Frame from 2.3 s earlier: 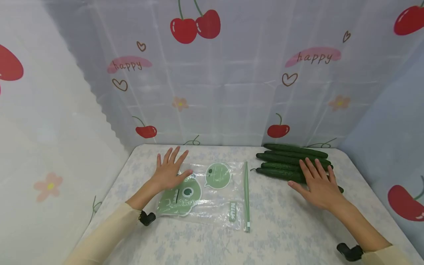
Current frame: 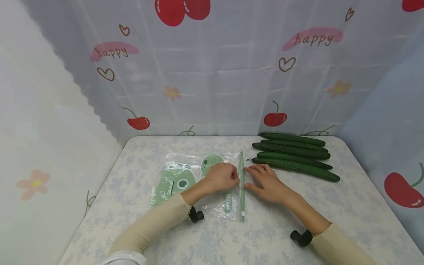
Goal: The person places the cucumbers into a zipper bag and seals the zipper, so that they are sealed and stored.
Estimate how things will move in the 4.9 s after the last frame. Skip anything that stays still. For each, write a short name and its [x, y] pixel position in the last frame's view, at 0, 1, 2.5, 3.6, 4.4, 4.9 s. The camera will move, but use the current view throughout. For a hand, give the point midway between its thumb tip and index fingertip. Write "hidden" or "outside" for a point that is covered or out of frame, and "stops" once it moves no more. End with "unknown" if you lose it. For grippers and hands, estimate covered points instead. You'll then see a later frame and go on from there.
left hand: [239, 181] [236, 182] [229, 173] stops
right hand: [246, 177] [243, 181] [241, 185] [278, 175] [332, 175] [334, 178]

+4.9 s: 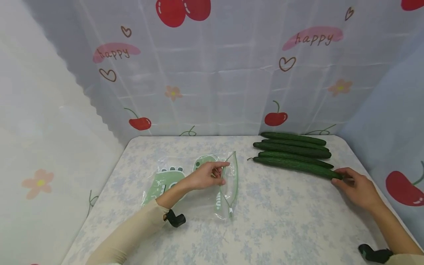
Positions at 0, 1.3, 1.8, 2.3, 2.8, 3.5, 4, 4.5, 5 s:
clear zipper bag with green cartoon print: [192, 186] [192, 186] [192, 186] [192, 187] [195, 187] [198, 186] [202, 187] [205, 187] [206, 187]
long green cucumber: [298, 165] [301, 163] [296, 162] [284, 164] [268, 163] [247, 162] [237, 163] [225, 163] [219, 163]
left hand: [229, 173] [229, 173] [230, 173] [231, 174] [233, 173] [235, 171] [240, 171] [242, 172] [244, 171]
right hand: [335, 177] [345, 168] [341, 167] [328, 167] [309, 165] [288, 166] [274, 164] [262, 163] [256, 163]

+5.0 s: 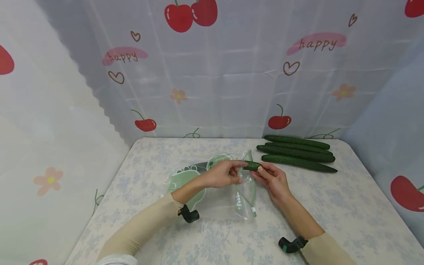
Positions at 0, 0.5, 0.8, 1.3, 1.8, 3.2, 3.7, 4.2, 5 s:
long green cucumber: [223, 164] [218, 167] [215, 167] [214, 166] [210, 165] stops
left hand: [247, 173] [248, 181] [242, 182] stops
right hand: [259, 165] [255, 172] [252, 171] [254, 172] [252, 170] [322, 168] [333, 169] [336, 169] [337, 169]

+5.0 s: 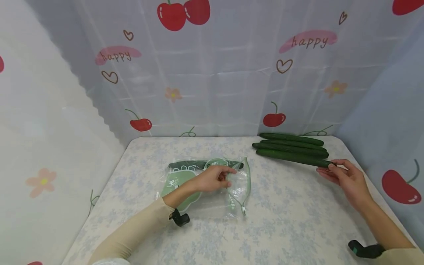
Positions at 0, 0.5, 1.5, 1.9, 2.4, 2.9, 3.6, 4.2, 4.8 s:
long green cucumber: [294, 157] [296, 157] [294, 168] [286, 171] [270, 175] [251, 172] [238, 172] [224, 172] [217, 175]
right hand: [330, 165] [331, 165] [333, 175] [324, 176] [305, 177] [287, 175] [272, 174] [257, 174] [250, 180]

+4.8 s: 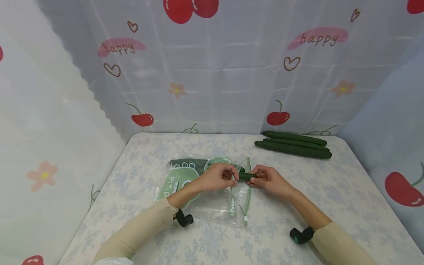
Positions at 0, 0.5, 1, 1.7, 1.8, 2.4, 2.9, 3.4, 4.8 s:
long green cucumber: [219, 173] [214, 172] stops
right hand: [253, 179] [247, 178] [249, 176] [249, 176] [249, 176] [280, 169] [310, 158] [331, 153] [326, 166]

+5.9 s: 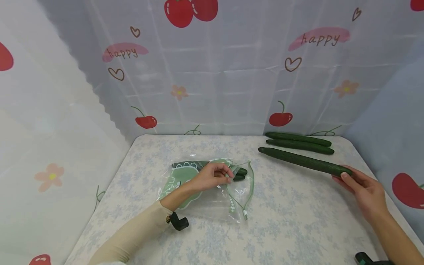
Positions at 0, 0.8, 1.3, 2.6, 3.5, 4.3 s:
long green cucumber: [304, 160] [305, 175] [292, 182] [253, 185] [229, 182] [217, 183]
right hand: [344, 170] [350, 181] [338, 186] [295, 184] [268, 180] [250, 181]

